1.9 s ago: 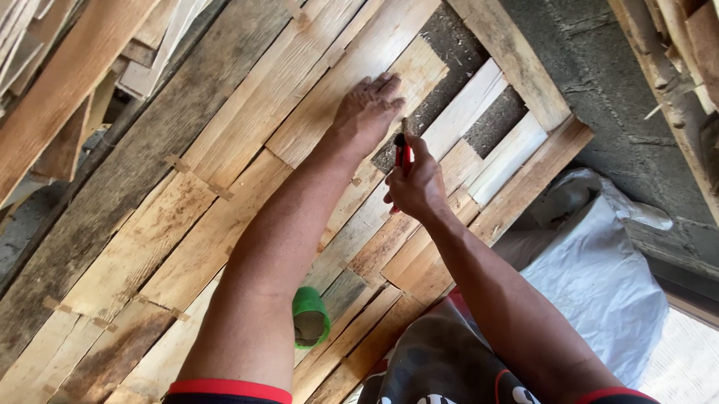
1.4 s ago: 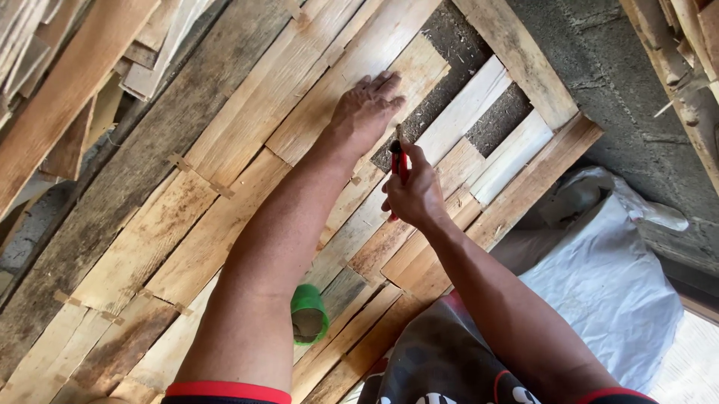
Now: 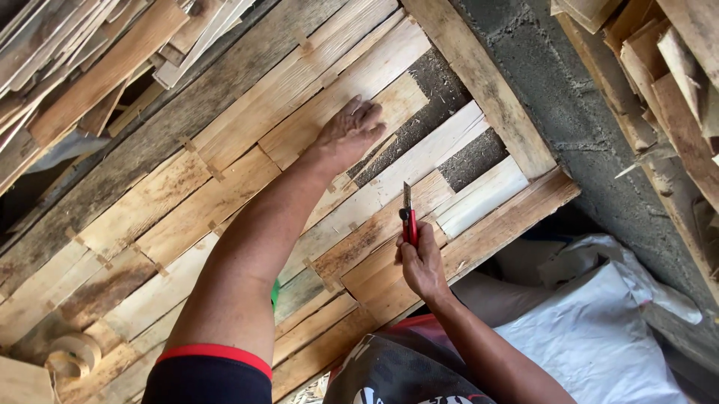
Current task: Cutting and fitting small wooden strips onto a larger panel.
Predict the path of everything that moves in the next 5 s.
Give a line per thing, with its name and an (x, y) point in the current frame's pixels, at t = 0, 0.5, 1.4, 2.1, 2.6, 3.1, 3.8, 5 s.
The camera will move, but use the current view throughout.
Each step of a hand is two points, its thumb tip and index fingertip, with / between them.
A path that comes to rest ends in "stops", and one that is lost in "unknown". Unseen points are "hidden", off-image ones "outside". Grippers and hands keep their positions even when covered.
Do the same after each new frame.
red utility knife: (409, 220) (441, 234) (470, 238) (443, 257) (630, 160) outside hidden outside
thin wood sliver: (374, 156) (382, 133) (365, 129) hidden hidden hidden hidden hidden
wide veneer sheet with a knot: (697, 39) (697, 39) (697, 39) (697, 39) (697, 39) (697, 39) (697, 39) outside
left hand: (350, 129)/(386, 122) (355, 136)/(368, 124) (364, 151)/(364, 152) (309, 359)/(313, 356) (312, 351)/(323, 344) (323, 353)/(331, 347) (320, 344)/(334, 335) (320, 332)/(333, 326)
right hand: (409, 246)/(405, 231) (444, 259)/(438, 240) (474, 263)/(471, 246) (449, 264)/(451, 258) (634, 171)/(631, 179) outside unknown

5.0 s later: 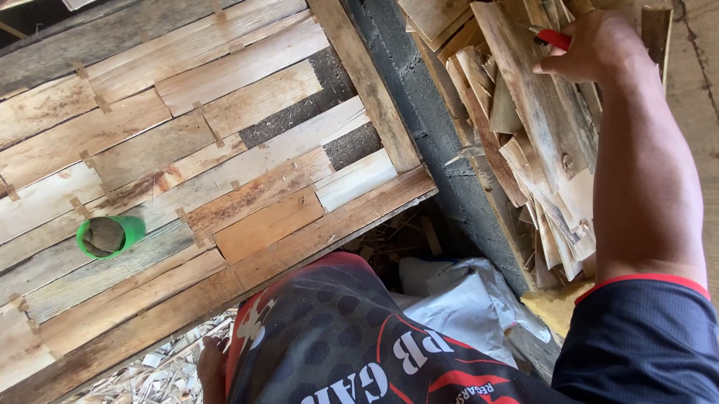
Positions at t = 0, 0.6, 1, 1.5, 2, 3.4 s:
red utility knife: (550, 38) (535, 69) (512, 117) (679, 155) (693, 175) (650, 236)
wide veneer sheet with a knot: (532, 95) (513, 80) (545, 124) (545, 124) (545, 124) (571, 147)
long stained veneer strip: (579, 95) (565, 47) (595, 110) (595, 110) (595, 110) (614, 155)
left hand: (202, 336)/(221, 335) (203, 329)/(219, 331) (206, 324)/(217, 326) (207, 320)/(214, 320) (213, 318)/(217, 316) (210, 315)/(216, 323)
right hand: (539, 72)/(560, 42) (518, 89)/(545, 87) (506, 133)/(528, 128) (663, 171)/(671, 173) (669, 184)/(688, 186) (655, 242)/(658, 255)

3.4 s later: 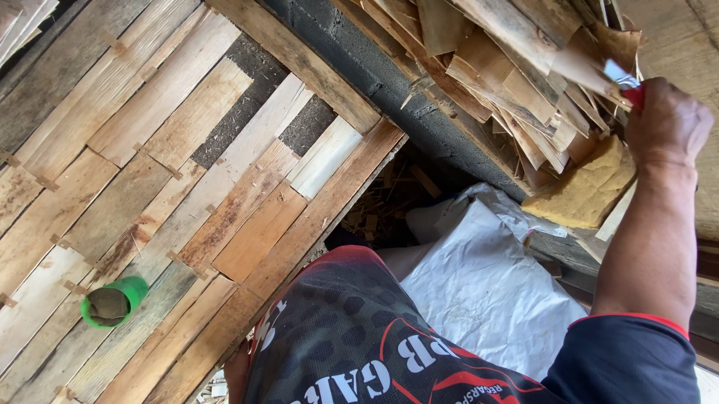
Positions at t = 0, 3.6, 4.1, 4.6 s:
red utility knife: (630, 89) hidden hidden (580, 18)
wide veneer sheet with a knot: (519, 28) outside stops
long stained veneer strip: (558, 16) outside stops
left hand: (243, 334)/(253, 338) (286, 271)/(273, 259) (283, 273)/(267, 263) (267, 289)/(267, 290)

